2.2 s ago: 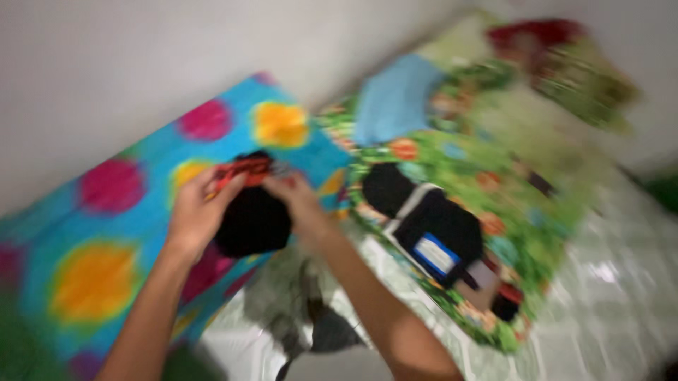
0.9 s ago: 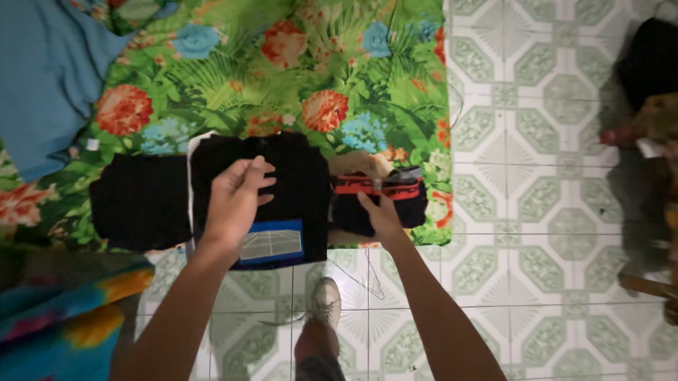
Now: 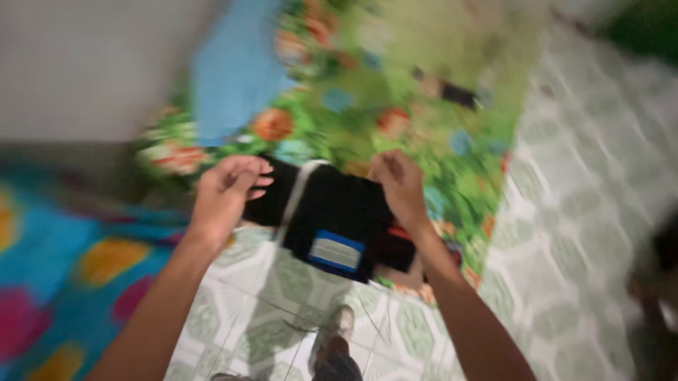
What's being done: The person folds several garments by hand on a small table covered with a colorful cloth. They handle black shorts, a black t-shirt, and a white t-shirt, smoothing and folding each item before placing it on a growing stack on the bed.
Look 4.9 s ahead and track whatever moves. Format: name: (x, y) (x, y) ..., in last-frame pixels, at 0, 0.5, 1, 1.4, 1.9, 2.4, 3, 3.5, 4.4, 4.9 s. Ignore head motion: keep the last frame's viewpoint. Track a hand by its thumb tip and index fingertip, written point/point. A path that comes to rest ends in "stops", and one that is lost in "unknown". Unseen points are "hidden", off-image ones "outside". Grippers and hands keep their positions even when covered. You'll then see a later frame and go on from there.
left hand: (253, 165)/(262, 166) outside unknown
right hand: (378, 162)/(376, 168) outside unknown

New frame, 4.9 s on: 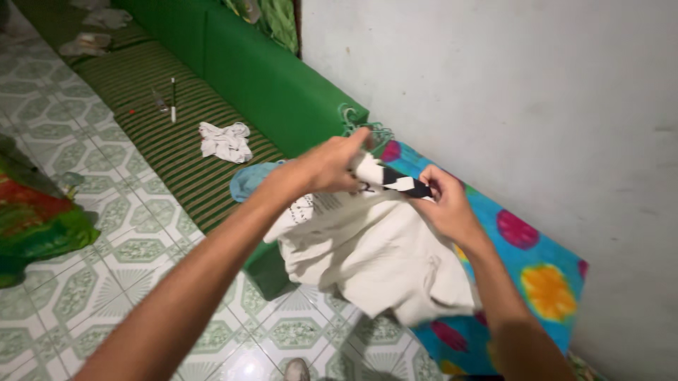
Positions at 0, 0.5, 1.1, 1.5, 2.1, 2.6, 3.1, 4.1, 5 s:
white t-shirt with palm tree print: (371, 243) (433, 246) (470, 246) (456, 235) (486, 256) (467, 240) (466, 226) (461, 269) (584, 259)
left hand: (356, 184)/(367, 149) (370, 179)/(378, 170) (393, 168)/(409, 154) (432, 140)/(429, 161) (508, 192)/(508, 133) (439, 138)/(451, 122) (376, 112)/(385, 139) (531, 224)/(534, 221) (431, 222)/(436, 214)
right hand: (405, 194)/(418, 190) (493, 241)/(494, 236) (599, 241)/(619, 238) (587, 245)/(615, 224) (597, 221)/(581, 225) (575, 269)/(572, 256) outside (516, 243)/(538, 213) outside

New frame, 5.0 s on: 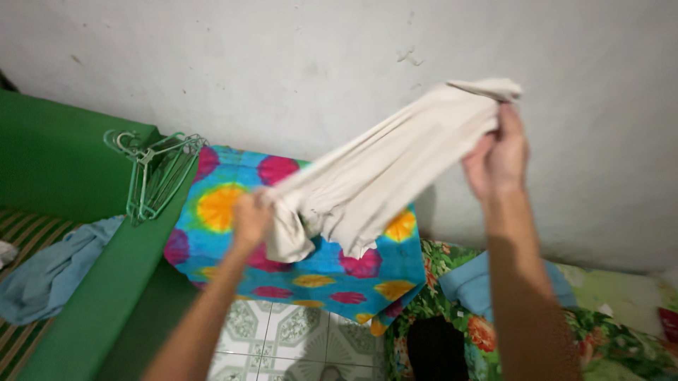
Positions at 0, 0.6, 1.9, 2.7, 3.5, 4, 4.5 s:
white t-shirt with palm tree print: (376, 175) (351, 181) (353, 92) (316, 194) (331, 100) (310, 178) (304, 197)
left hand: (270, 204)/(271, 195) (236, 143)/(246, 116) (214, 48)/(232, 52) (221, 202)/(234, 208) (237, 56)/(239, 52) (210, 203)/(211, 197) (202, 214)/(198, 221)
right hand: (503, 101)/(479, 89) (561, 116)/(549, 102) (498, 120)/(492, 124) (402, 233)/(399, 236) (452, 117)/(438, 112) (416, 218)/(412, 214) (408, 236)/(409, 240)

